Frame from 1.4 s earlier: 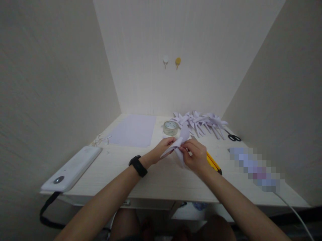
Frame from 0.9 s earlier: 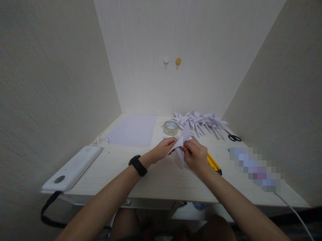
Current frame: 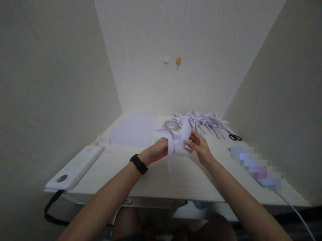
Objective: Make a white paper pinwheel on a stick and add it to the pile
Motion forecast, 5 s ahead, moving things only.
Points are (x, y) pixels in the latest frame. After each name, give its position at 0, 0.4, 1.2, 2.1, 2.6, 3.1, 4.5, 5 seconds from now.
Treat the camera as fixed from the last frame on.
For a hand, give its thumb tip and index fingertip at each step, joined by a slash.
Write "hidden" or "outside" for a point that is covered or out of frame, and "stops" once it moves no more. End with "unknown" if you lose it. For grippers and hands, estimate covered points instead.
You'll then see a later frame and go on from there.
white paper pinwheel: (177, 141) (178, 142) (181, 143) (195, 133) (207, 127) (206, 126) (196, 138) (195, 141)
white paper stick: hidden hidden hidden (177, 140) (186, 136) (187, 132) hidden hidden
left hand: (180, 144)/(183, 143) (182, 144)/(182, 148) (182, 144)/(181, 147) (175, 135)/(172, 140) (186, 140)/(185, 142) (183, 135)/(183, 134) (189, 141)/(192, 139) (186, 140)/(188, 138)
right hand: (184, 142)/(185, 134) (179, 148)/(179, 143) (180, 147)/(180, 142) (190, 137)/(192, 130) (203, 131)/(206, 127) (204, 131)/(205, 125) (194, 144)/(192, 137) (189, 146)/(191, 139)

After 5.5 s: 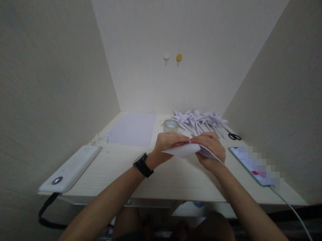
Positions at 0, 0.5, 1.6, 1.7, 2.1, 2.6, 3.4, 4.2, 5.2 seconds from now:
white paper pinwheel: (191, 149) (191, 150) (192, 150) (192, 149) (193, 148) (196, 134) (189, 121) (199, 131) (204, 136)
white paper stick: hidden hidden hidden hidden hidden hidden (177, 139) (183, 138) (188, 138)
left hand: (188, 144)/(191, 143) (188, 148)/(193, 144) (188, 143)/(190, 144) (189, 143)/(190, 144) (189, 143)/(190, 145) (186, 141)/(191, 141) (183, 137)/(182, 137) (184, 144)/(185, 136) (185, 145)/(188, 138)
right hand: (192, 148)/(190, 143) (194, 148)/(192, 144) (192, 146)/(191, 144) (191, 147)/(191, 145) (191, 146)/(193, 146) (195, 138)/(202, 129) (202, 134)/(203, 131) (199, 138)/(198, 134) (205, 137)/(203, 140)

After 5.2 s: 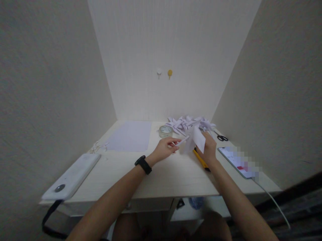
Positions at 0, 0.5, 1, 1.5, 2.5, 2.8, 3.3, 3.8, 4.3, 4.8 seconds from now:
white paper pinwheel: (195, 139) (189, 148) (189, 151) (190, 142) (187, 129) (186, 127) (180, 126) (180, 126) (178, 126) (199, 117)
white paper stick: (182, 141) hidden hidden hidden (173, 147) (173, 146) (174, 146) (176, 144) (178, 143) (201, 128)
left hand: (179, 148)/(182, 141) (182, 146)/(183, 143) (182, 147)/(183, 145) (180, 146)/(184, 143) (178, 145)/(178, 144) (178, 146)/(178, 143) (177, 145)/(174, 142) (176, 147)/(175, 143) (180, 147)/(177, 143) (177, 151)/(178, 146)
right hand: (195, 139)/(194, 142) (190, 147)/(187, 148) (189, 150)/(186, 150) (191, 145)/(190, 149) (190, 141)/(189, 138) (189, 138)/(189, 139) (188, 139)/(195, 130) (165, 152)/(161, 140) (178, 150)/(176, 150) (202, 132)/(201, 134)

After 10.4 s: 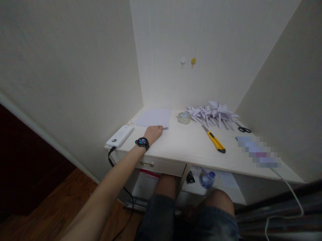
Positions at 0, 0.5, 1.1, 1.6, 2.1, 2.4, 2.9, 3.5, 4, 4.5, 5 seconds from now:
yellow utility knife: (214, 139) (214, 139) (214, 139) (214, 139) (211, 134) (214, 138) (213, 131) hidden hidden hidden (216, 136)
white paper sheet: (155, 118) (167, 118) (175, 127) (189, 121) (181, 113) (178, 113) (176, 115) (187, 123) (191, 129) stops
left hand: (160, 130)/(160, 130) (158, 123)/(160, 120) (162, 134)/(160, 137) (180, 129)/(173, 119) (175, 109)/(176, 109) (175, 110)/(175, 110) (171, 112)/(172, 111) (181, 117)/(182, 117) (175, 121)/(172, 122) stops

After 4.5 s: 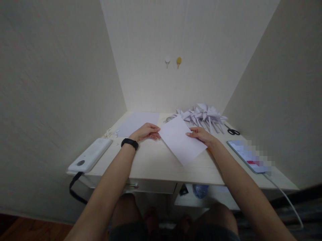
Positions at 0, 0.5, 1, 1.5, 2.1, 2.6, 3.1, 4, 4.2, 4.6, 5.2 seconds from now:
white paper sheet: (182, 140) (182, 138) (168, 122) (176, 130) (181, 137) stops
left hand: (162, 130)/(161, 133) (160, 130)/(160, 130) (173, 127)/(174, 127) (166, 123)/(167, 124) (162, 126)/(160, 127) (162, 126)/(161, 128) (162, 126)/(161, 128) (162, 127)/(160, 128) stops
right hand: (186, 135)/(185, 134) (186, 133)/(186, 133) (173, 137)/(172, 128) (184, 129)/(184, 129) (185, 133)/(184, 132) (185, 133)/(184, 133) (184, 133)/(184, 133) (183, 133)/(184, 133) (183, 133)/(184, 134) (182, 133)/(184, 133) (185, 135)/(184, 132)

